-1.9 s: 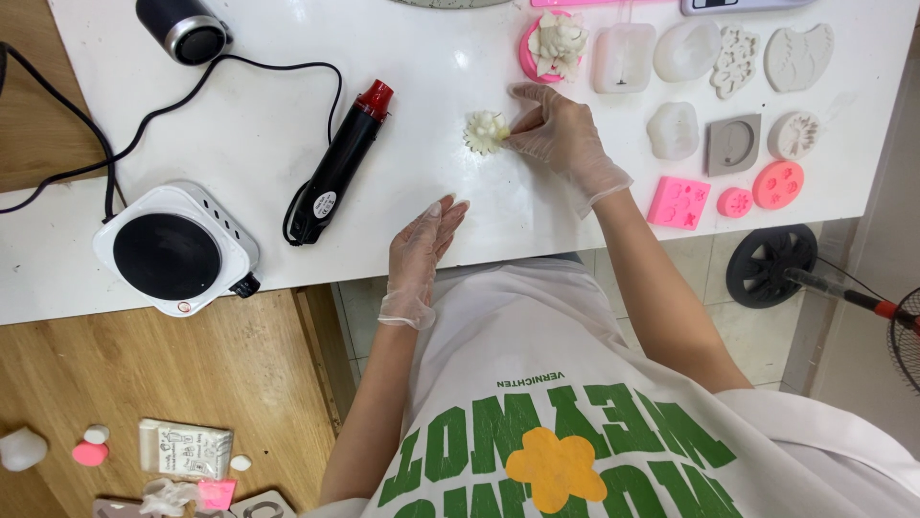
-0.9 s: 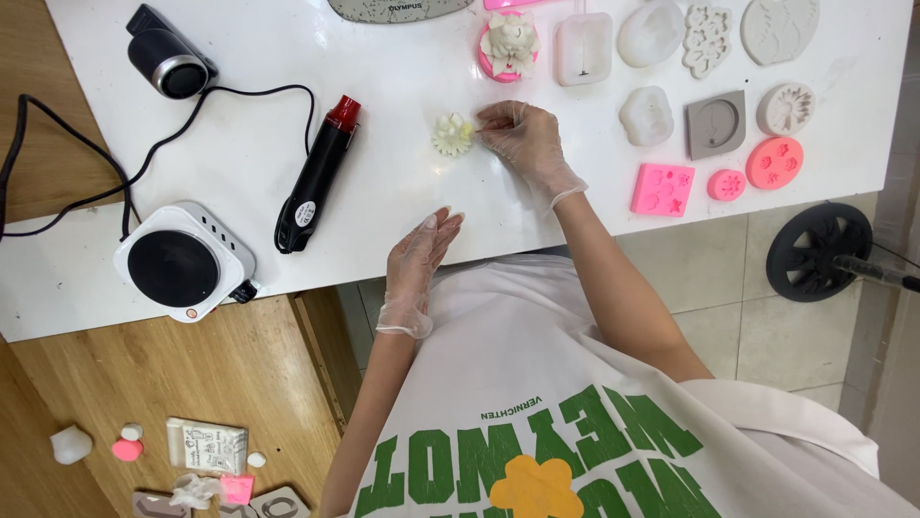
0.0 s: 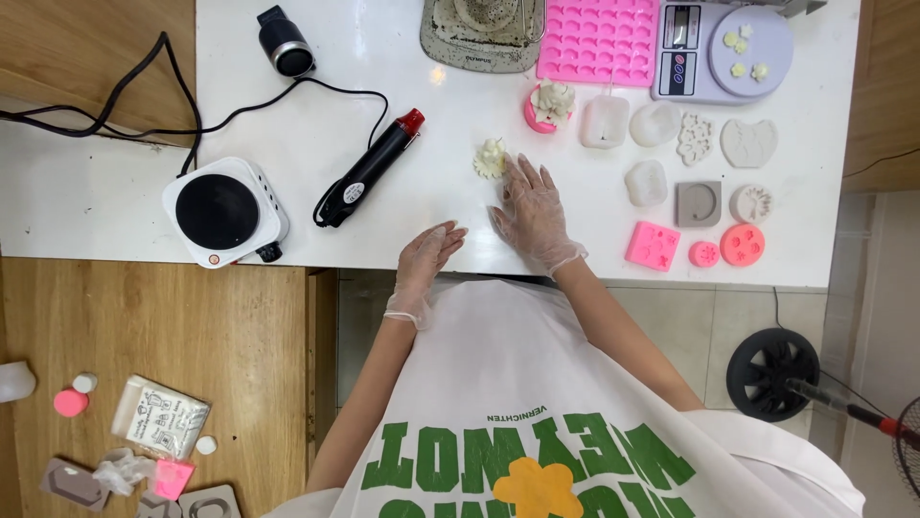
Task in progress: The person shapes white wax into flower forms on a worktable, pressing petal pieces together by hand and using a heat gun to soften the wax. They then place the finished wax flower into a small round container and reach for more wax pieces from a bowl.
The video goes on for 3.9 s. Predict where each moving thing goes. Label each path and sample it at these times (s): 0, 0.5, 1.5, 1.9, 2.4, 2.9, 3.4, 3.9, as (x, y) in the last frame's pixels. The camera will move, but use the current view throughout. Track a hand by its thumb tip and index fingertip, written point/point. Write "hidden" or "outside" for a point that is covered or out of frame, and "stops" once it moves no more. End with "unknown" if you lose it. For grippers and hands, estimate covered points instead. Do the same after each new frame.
small pale yellow wax flower: (730, 39) (730, 39) (730, 39) (730, 39) (730, 39) (730, 39) (730, 39) (724, 13)
left hand: (440, 231)/(449, 220) (441, 229)/(450, 219) (452, 129)/(462, 125) (438, 163)/(440, 150) (446, 172)/(451, 166) (435, 203)/(433, 195) (431, 203)/(440, 199) (426, 197)/(432, 198)
right hand: (493, 215)/(509, 197) (495, 215)/(509, 198) (521, 164)/(533, 162) (512, 163)/(516, 162) (500, 151)/(503, 152) (584, 202)/(576, 193) (727, 62)/(745, 54) (712, 32)/(731, 7)

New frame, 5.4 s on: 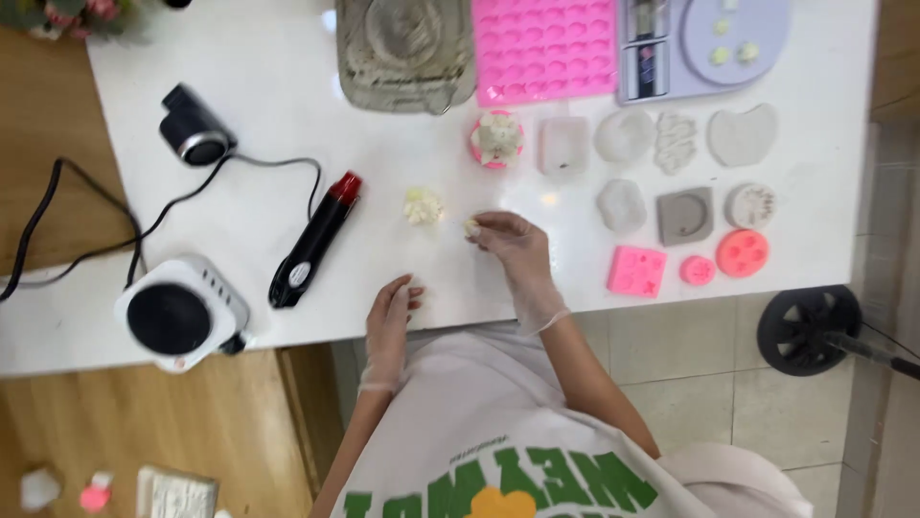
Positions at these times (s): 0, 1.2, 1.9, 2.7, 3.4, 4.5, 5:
small pale yellow wax flower: (719, 56) (719, 56) (697, 62) (702, 55) (633, 140) (442, 238) (435, 224)
small pale yellow wax flower: (471, 226) (705, 29) stops
left hand: (402, 288)/(410, 277) (389, 295)/(396, 287) (395, 303)/(404, 289) (396, 298)/(404, 284) (406, 292)/(412, 278) (391, 316)/(398, 300) (394, 292)/(396, 274)
right hand: (467, 234)/(478, 220) (697, 43)/(708, 33) (686, 67)/(711, 45) (693, 66)/(713, 44) (642, 144)/(649, 124) (447, 258)/(451, 236) (434, 243)/(439, 222)

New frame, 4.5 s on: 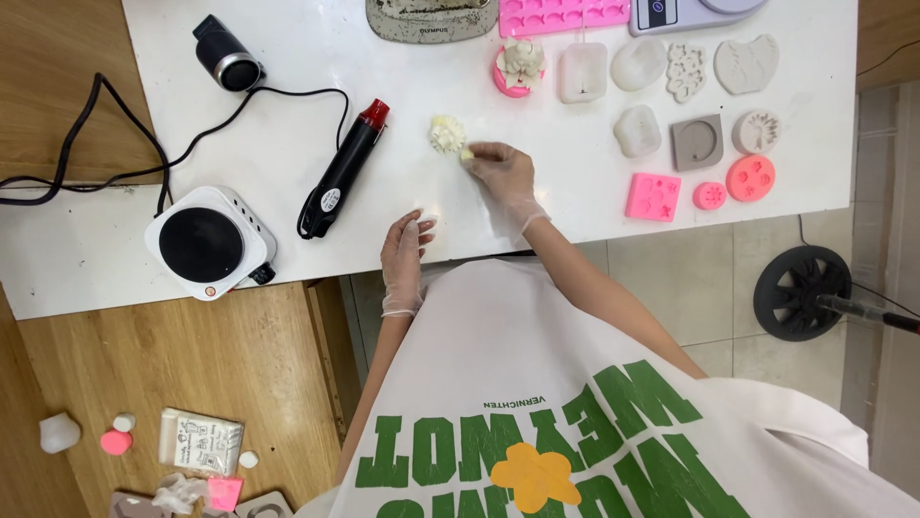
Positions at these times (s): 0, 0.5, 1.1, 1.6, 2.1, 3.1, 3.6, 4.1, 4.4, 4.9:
small pale yellow wax flower: (466, 154) (459, 141) (460, 136) (464, 132) (464, 134) (441, 157) (441, 157) (434, 150) (435, 152) (413, 175)
left hand: (413, 224)/(420, 212) (418, 197)/(420, 185) (432, 156)/(427, 129) (438, 154)/(436, 121) (435, 158)/(424, 126) (448, 186)/(427, 144) (439, 177)/(426, 140) (442, 162)/(432, 139) (442, 162)/(435, 147) (420, 178)/(411, 174)
right hand: (470, 172)/(474, 151) (458, 158)/(463, 137) (463, 144)/(469, 125) (464, 137)/(472, 124) (468, 151)/(477, 122) (472, 191)/(467, 151) (474, 202)/(479, 169) (474, 210)/(481, 180) (474, 214)/(482, 185) (478, 200)/(492, 166)

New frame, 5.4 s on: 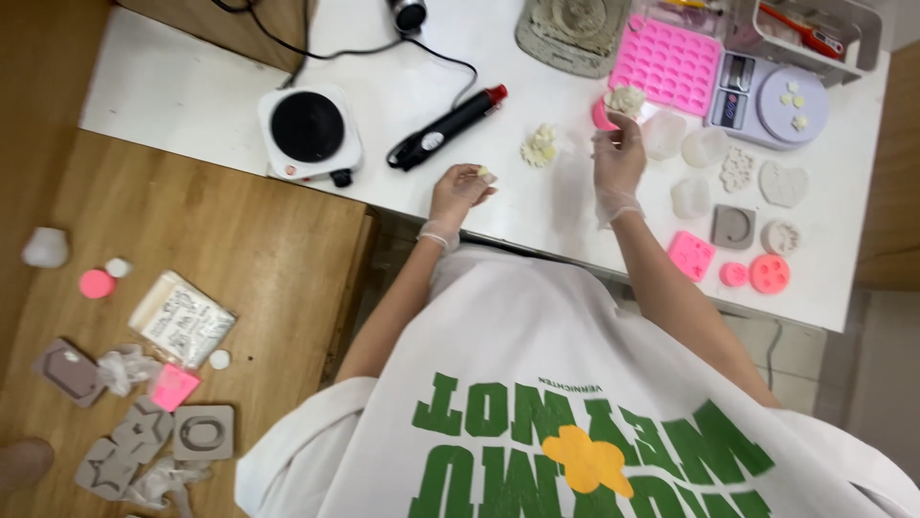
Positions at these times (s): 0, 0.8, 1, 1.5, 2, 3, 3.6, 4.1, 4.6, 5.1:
black heat gun with red nozzle: (447, 128) (447, 128) (459, 134) (431, 136) (454, 145) (460, 124) (470, 132) (470, 132) (472, 133) (553, 48)
small pale yellow wax flower: (486, 176) (392, 181) (375, 194) hidden hidden (423, 200) (430, 203) (431, 201) (428, 206) (455, 143)
left hand: (489, 180)/(478, 169) (412, 192)/(396, 175) (391, 200)/(378, 190) (369, 204)/(380, 203) (388, 203)/(399, 201) (411, 198)/(424, 196) (414, 203)/(429, 201) (415, 201)/(430, 199) (404, 204)/(426, 203) (421, 138)/(455, 147)
right hand: (602, 135)/(610, 112) (452, 154)/(474, 125) (431, 147)/(409, 133) (396, 131)/(373, 95) (413, 139)/(401, 99) (433, 112)/(436, 74) (445, 121)/(445, 78) (442, 122)/(444, 85) (446, 126)/(443, 90) outside

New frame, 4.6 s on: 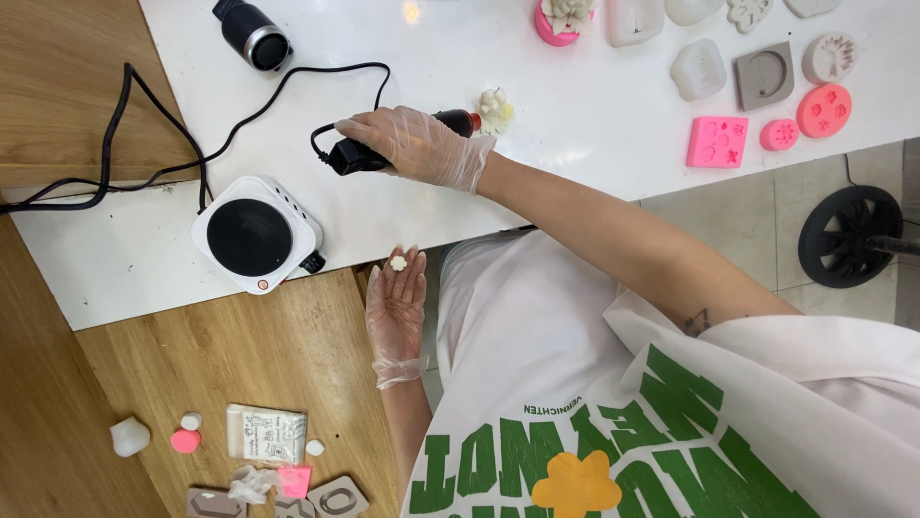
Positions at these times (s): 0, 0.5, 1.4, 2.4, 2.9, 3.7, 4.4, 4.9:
black heat gun with red nozzle: (404, 141) (430, 80) (405, 107) (338, 53) (351, 107) (335, 115) stops
small pale yellow wax flower: (398, 262) (392, 193) (413, 190) (381, 214) (333, 245) (360, 201) (443, 117) (464, 115)
left hand: (374, 270)/(396, 249) (350, 209)/(393, 183) (369, 204)/(409, 184) (364, 229)/(386, 202) (314, 264)/(336, 222) (344, 211)/(358, 186) (436, 120)/(437, 111) (463, 119)/(453, 105)
right hand: (372, 161)/(344, 126) (390, 11)/outside (330, 89)/(402, 5) (263, 88)/(272, 18) (370, 145)/(320, 178) (395, 136)/(382, 102) (545, 128)/(544, 116) (549, 112)/(547, 102)

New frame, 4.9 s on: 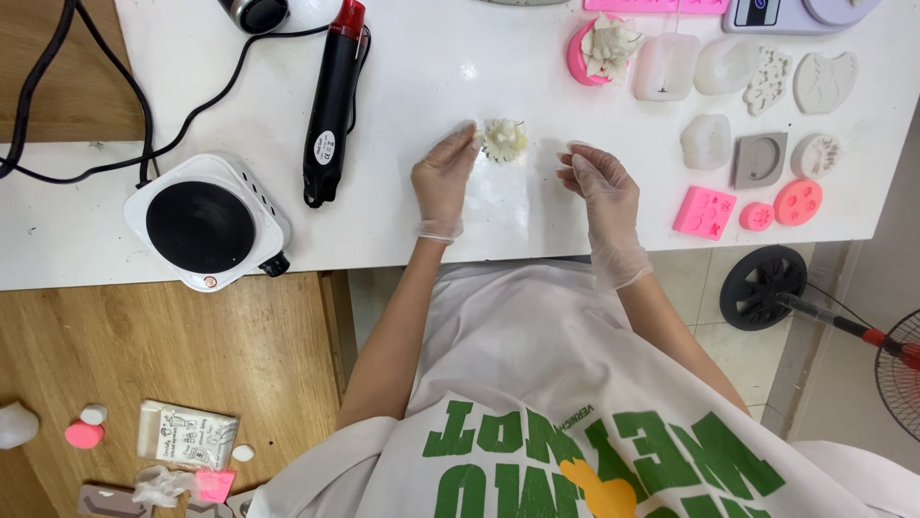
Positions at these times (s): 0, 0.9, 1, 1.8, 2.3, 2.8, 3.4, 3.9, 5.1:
left hand: (477, 143)/(468, 126) (495, 157)/(488, 126) (496, 156)/(487, 122) (491, 162)/(477, 134) (435, 129)/(442, 152) (481, 158)/(474, 140) (491, 168)/(482, 147) (489, 160)/(484, 139) (488, 138)/(483, 121)
right hand: (573, 162)/(572, 149) (546, 168)/(561, 142) (539, 166)/(553, 137) (528, 158)/(539, 136) (528, 157)/(536, 135) (531, 152)/(530, 135) (526, 152)/(528, 136) (515, 154)/(521, 134) (520, 148)/(523, 123)

